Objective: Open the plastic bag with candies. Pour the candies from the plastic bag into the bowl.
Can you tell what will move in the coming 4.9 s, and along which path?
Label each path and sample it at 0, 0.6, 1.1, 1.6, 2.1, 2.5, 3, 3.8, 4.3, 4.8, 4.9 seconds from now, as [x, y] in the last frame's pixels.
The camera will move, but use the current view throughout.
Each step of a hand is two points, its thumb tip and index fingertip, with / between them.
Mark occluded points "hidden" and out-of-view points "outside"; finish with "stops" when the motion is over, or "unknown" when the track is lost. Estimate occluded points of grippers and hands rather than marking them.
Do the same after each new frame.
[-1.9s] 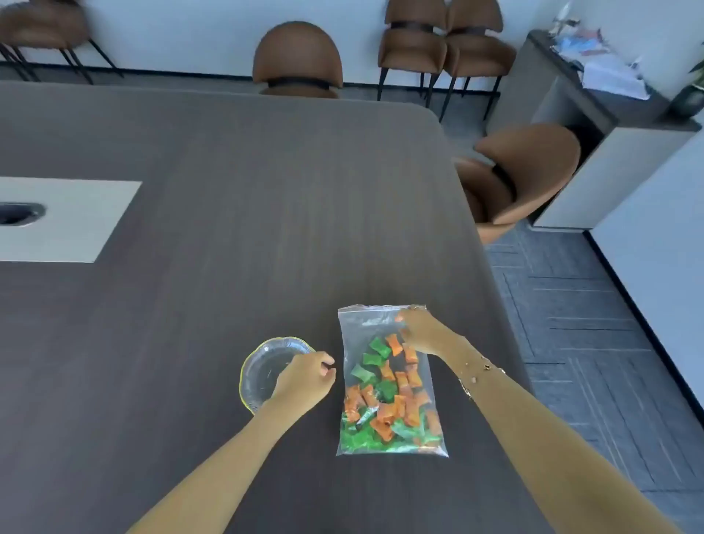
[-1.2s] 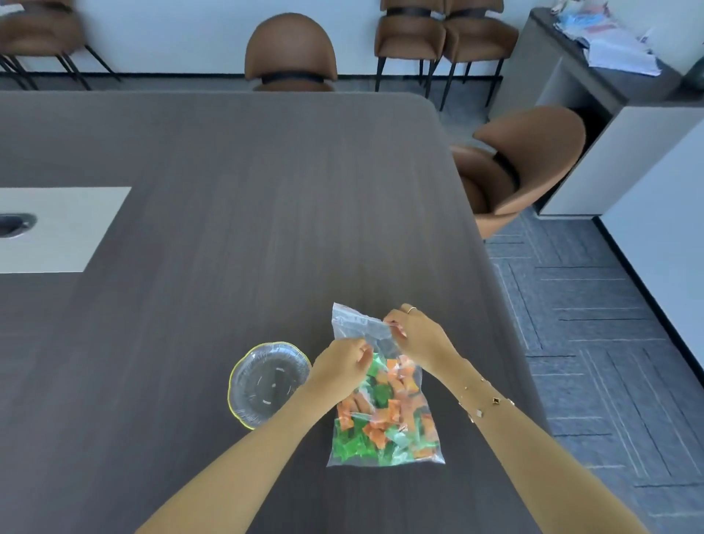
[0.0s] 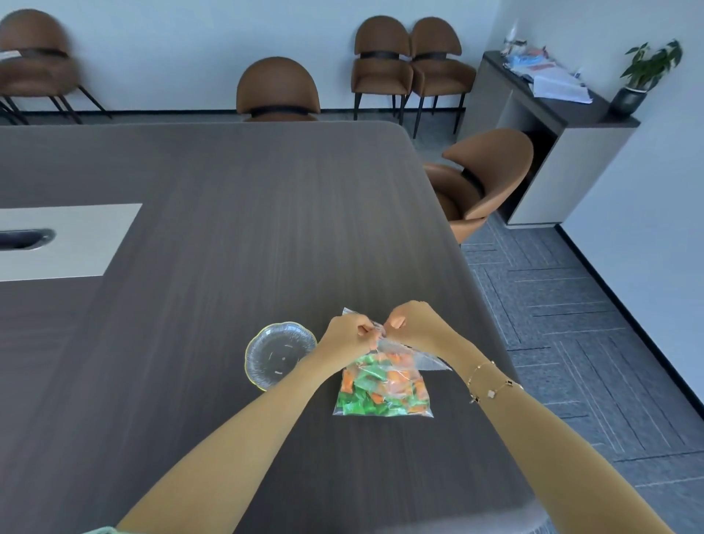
clear zip plastic bag: [384, 372] [382, 366] [384, 359] [375, 356] [370, 353] [345, 349] [294, 373] [276, 370] [273, 364] stops
green and orange wrapped candies: [383, 389] [382, 390] [388, 386] [384, 387] [373, 388] [348, 403] [315, 410] [288, 406] [279, 380] [274, 372] [275, 372]
left hand: [372, 331]/[375, 341] [349, 332]/[344, 345] [332, 339]/[323, 348] [313, 337]/[314, 351] [306, 368]/[311, 374] [328, 443]/[315, 358] [295, 419]/[287, 388] [285, 411]/[278, 398] [268, 399]/[267, 386] [261, 370]/[265, 353] [254, 367]/[262, 347]
right hand: [392, 330]/[393, 338] [413, 298]/[407, 299] [418, 318]/[419, 309] [393, 394]/[397, 351] [387, 349]/[380, 354] [364, 348]/[353, 358] [299, 375]/[304, 390] [295, 441]/[289, 380] [306, 380]/[290, 374] [297, 361]/[294, 349] [295, 361]/[295, 343]

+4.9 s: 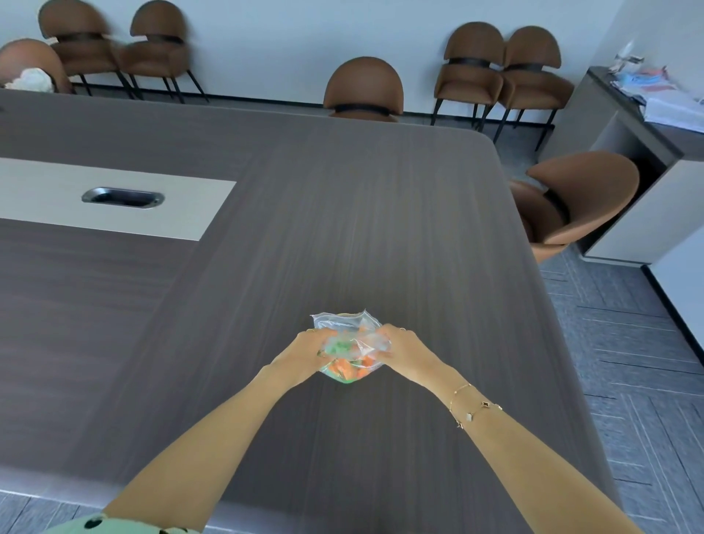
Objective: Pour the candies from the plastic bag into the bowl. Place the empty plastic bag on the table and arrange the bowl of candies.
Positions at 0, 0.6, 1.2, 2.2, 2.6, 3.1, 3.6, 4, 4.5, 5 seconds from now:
clear zip plastic bag: [351, 346] [350, 340] [352, 337] [350, 324] [352, 315] [350, 311] [349, 303] [336, 270] [276, 283] [267, 347]
green and orange wrapped candies: [351, 359] [346, 356] [347, 352] [350, 347] [353, 344] [349, 352] [350, 351] stops
left hand: [334, 349]/[342, 333] [334, 340]/[320, 329] [328, 331]/[318, 339] [323, 299]/[315, 307] [323, 282]/[317, 288] [322, 272]/[318, 278] [316, 261]/[315, 264] [291, 240]/[291, 240] [228, 317]/[243, 294] [241, 398]/[242, 370]
right hand: [372, 352]/[371, 335] [386, 333]/[392, 344] [392, 325]/[392, 338] [389, 304]/[386, 316] [393, 289]/[388, 299] [391, 280]/[386, 291] [390, 268]/[384, 276] [372, 242]/[368, 248] [298, 314]/[297, 306] [276, 411]/[289, 376]

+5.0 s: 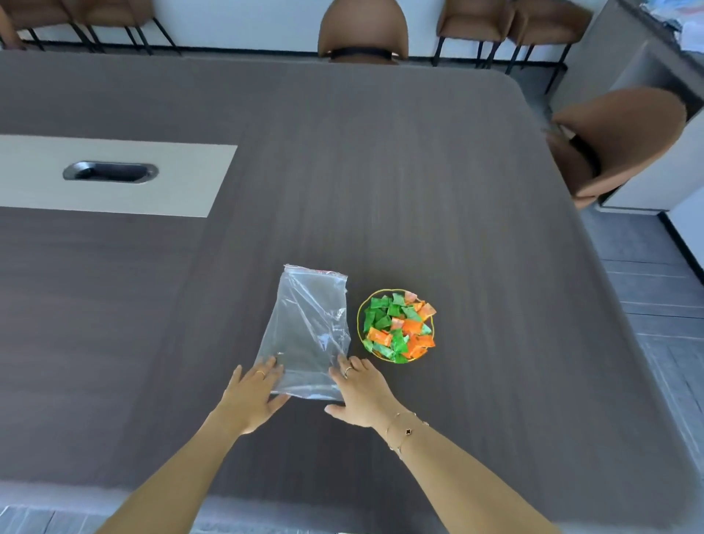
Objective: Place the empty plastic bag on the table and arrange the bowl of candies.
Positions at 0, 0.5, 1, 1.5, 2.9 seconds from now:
gold-rimmed glass bowl: [396, 326] [396, 326] [396, 326] [396, 326] [397, 179]
green and orange wrapped candies: [397, 327] [397, 327] [397, 327] [397, 327] [399, 179]
left hand: [287, 391]/[282, 360] [292, 367]/[277, 346] [353, 310]/[347, 326] [353, 326]/[357, 329] [369, 174]/[372, 179]
right hand: [328, 403]/[335, 363] [350, 361]/[353, 332] [449, 319]/[443, 315] [438, 325]/[431, 325] [429, 179]/[422, 183]

